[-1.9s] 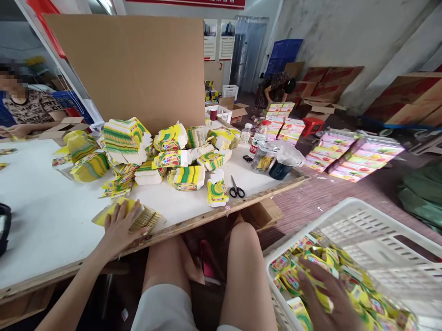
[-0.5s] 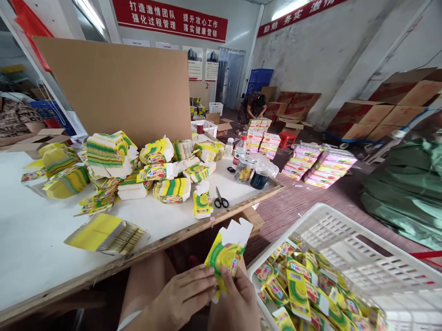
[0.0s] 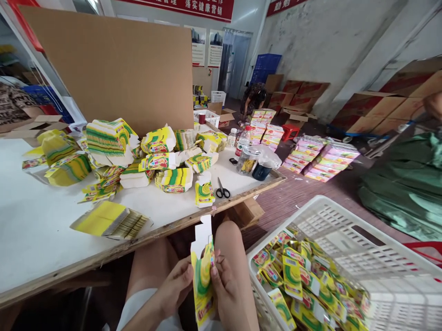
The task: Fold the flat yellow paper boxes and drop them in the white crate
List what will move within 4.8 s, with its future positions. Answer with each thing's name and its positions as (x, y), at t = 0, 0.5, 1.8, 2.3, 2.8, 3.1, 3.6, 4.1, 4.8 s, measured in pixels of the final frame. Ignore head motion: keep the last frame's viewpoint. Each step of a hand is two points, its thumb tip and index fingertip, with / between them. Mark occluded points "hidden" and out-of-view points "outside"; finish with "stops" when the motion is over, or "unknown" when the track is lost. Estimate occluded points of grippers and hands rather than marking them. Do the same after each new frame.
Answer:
yellow paper box: (202, 273) (198, 281) (205, 289) (204, 282) (202, 284) (203, 284) (279, 273) (282, 286) (282, 286)
yellow paper box: (204, 191) (204, 191) (204, 191) (204, 191) (204, 191) (204, 191) (204, 191) (204, 201) (205, 264)
left hand: (193, 266)/(210, 256) (196, 265)/(208, 260) (201, 283)/(202, 259) (203, 276)/(205, 251) (203, 276)/(206, 247) (203, 274)/(205, 247) (214, 214)/(213, 195) (197, 207)/(205, 203) (198, 262)/(214, 245)
right hand: (212, 266)/(207, 257) (211, 269)/(217, 244) (215, 266)/(209, 267) (216, 264)/(208, 252) (206, 268)/(207, 253) (213, 262)/(210, 249) (265, 262)/(269, 255) (237, 258)/(229, 256) (216, 263)/(213, 260)

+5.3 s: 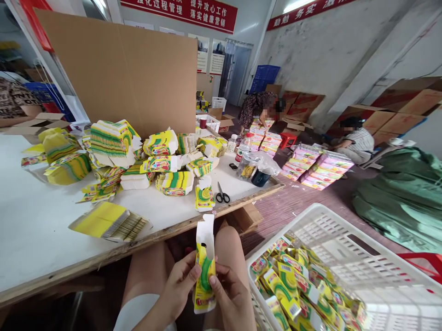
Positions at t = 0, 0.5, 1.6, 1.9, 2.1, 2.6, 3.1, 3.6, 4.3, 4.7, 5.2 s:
yellow paper box: (204, 268) (206, 268) (208, 277) (209, 289) (207, 293) (204, 286) (204, 288) (206, 292) (291, 290) (294, 280) (294, 280)
yellow paper box: (204, 196) (204, 196) (204, 196) (204, 196) (204, 196) (204, 196) (204, 196) (204, 196) (207, 197) (201, 203) (222, 251)
left hand: (204, 264)/(213, 254) (205, 261)/(210, 251) (205, 283)/(204, 250) (207, 290)/(203, 251) (208, 289)/(208, 253) (204, 283)/(205, 251) (205, 284)/(207, 252) (208, 285)/(210, 253) (209, 205)/(210, 201) (196, 211)/(200, 209) (202, 256)/(204, 249)
right hand: (212, 274)/(209, 267) (210, 272)/(211, 274) (217, 271)/(215, 251) (220, 264)/(215, 264) (223, 266)/(216, 255) (210, 267)/(211, 255) (212, 271)/(213, 255) (221, 266)/(217, 258) (272, 275)/(269, 271) (238, 264)/(233, 268) (216, 258)/(208, 247)

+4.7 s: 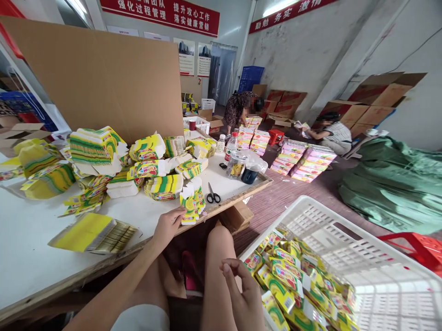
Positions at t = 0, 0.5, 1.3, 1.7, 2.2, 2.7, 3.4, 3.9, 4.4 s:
yellow paper box: (189, 205) (207, 251) (189, 265) (197, 260) (196, 273) (199, 290) (194, 290) (199, 290) (264, 285)
left hand: (185, 213)/(189, 211) (190, 259)/(193, 252) (186, 258)/(199, 255) (194, 260)/(190, 245) (192, 278)/(194, 253) (197, 294)/(194, 248) (192, 289)/(196, 256) (199, 293)/(202, 259) (196, 211)/(196, 203)
right hand: (226, 263)/(222, 267) (204, 259)/(197, 249) (198, 269)/(194, 270) (202, 269)/(201, 279) (203, 276)/(205, 250) (214, 266)/(210, 254) (201, 275)/(201, 255) (209, 264)/(207, 258) (251, 271)/(252, 266)

